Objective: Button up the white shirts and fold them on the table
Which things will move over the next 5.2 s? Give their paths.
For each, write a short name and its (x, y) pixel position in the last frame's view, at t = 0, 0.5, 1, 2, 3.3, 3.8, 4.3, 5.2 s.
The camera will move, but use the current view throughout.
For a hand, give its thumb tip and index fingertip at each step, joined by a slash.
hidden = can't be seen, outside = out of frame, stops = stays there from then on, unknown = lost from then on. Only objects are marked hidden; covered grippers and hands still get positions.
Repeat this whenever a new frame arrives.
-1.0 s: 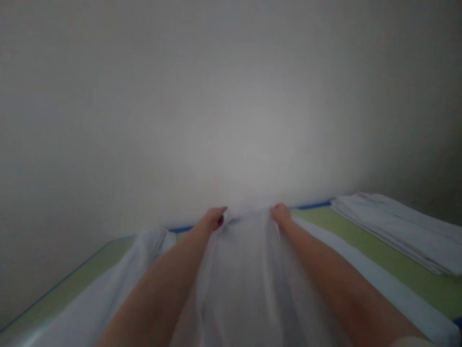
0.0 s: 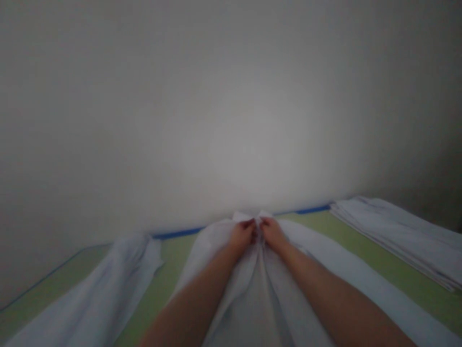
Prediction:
right hand: (261, 224)/(254, 223) (258, 223)/(258, 229) (256, 225)/(259, 233) (257, 231)/(256, 235) (256, 229)/(254, 229) (256, 228)/(255, 228) (254, 233)/(254, 228) (258, 227)/(254, 229)

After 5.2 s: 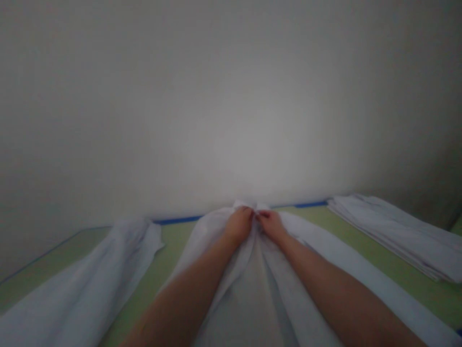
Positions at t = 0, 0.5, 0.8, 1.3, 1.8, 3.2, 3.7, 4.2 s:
white collared shirt: (254, 275) (255, 276) (256, 276) (255, 276) (255, 276) (254, 274) (251, 275) (252, 286)
left hand: (252, 215)/(253, 216) (253, 218)/(256, 218) (252, 220)/(257, 221) (254, 216)/(255, 215) (253, 219)/(255, 218) (246, 212)/(247, 209) (237, 219)/(234, 218) (248, 240)/(245, 241)
right hand: (257, 216)/(254, 219) (257, 217)/(254, 221) (256, 219)/(254, 220) (254, 220)/(254, 220) (255, 220)/(255, 223) (265, 212)/(262, 211) (266, 222)/(267, 220) (259, 234)/(262, 229)

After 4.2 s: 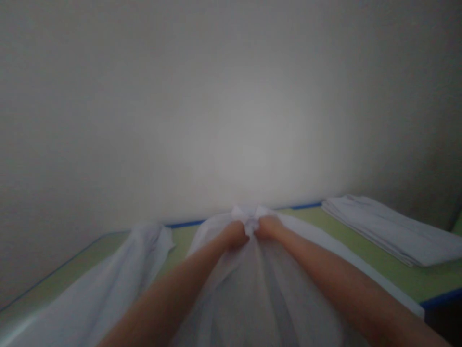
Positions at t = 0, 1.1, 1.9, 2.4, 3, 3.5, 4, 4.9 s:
right hand: (256, 233)/(260, 229) (258, 230)/(259, 235) (259, 234)/(260, 237) (257, 235)/(257, 240) (256, 238)/(256, 238) (257, 237)/(259, 240) (259, 238)/(261, 239) (260, 241)/(260, 244)

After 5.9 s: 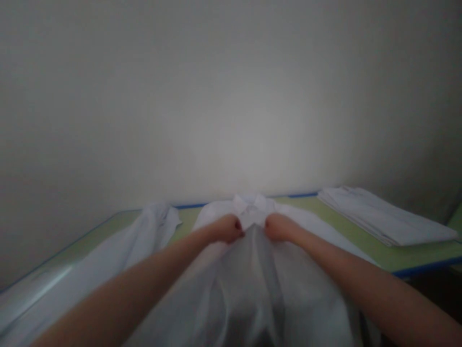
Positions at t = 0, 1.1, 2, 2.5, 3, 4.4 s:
white collared shirt: (252, 265) (252, 250) (252, 253) (253, 253) (253, 253) (251, 261)
left hand: (244, 236)/(238, 239) (252, 217)/(252, 222) (254, 221)/(252, 225) (255, 217)/(253, 224) (255, 217)/(253, 223) (235, 233)/(238, 227)
right hand: (266, 231)/(268, 233) (255, 216)/(255, 220) (254, 221)/(254, 224) (254, 220)/(254, 221) (258, 218)/(258, 220) (268, 248)/(268, 253)

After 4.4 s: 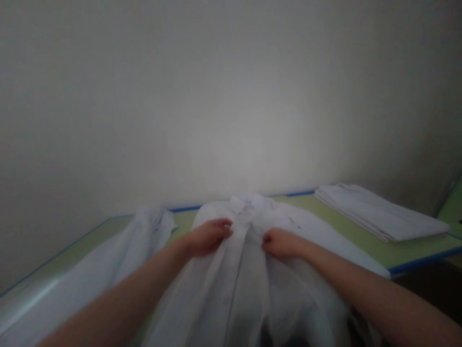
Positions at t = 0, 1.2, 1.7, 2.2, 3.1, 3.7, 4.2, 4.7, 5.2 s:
white collared shirt: (250, 263) (257, 267) (253, 260) (251, 252) stops
left hand: (233, 236)/(236, 229) (247, 271)/(243, 265) (255, 234)/(251, 236) (252, 219)/(251, 222) (250, 220)/(251, 223) (251, 223)/(251, 225) stops
right hand: (267, 249)/(267, 254) (278, 256)/(282, 256) (266, 229)/(271, 236) (254, 214)/(253, 220) (253, 217)/(255, 222) (253, 221)/(249, 222) (253, 223)/(250, 223) (253, 222)/(253, 224) (257, 219)/(257, 222)

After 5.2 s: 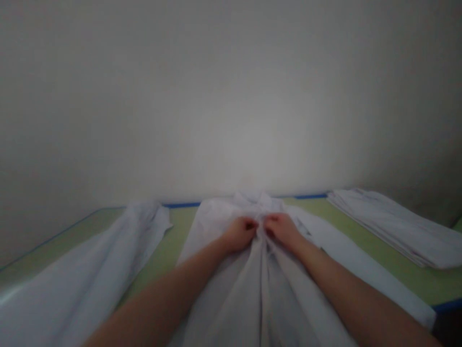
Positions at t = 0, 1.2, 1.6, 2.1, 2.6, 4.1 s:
white collared shirt: (259, 267) (256, 272) (263, 281) (265, 283) (269, 293) (275, 289)
left hand: (259, 231)/(259, 235) (252, 234)/(247, 233) (247, 303)/(240, 308) (241, 279)/(239, 284) (251, 288)/(257, 296) (288, 330)/(265, 319)
right hand: (266, 227)/(266, 231) (261, 274)/(274, 269) (286, 266)/(284, 272) (294, 270)/(294, 275) (307, 282)/(296, 282) (309, 339)/(295, 312)

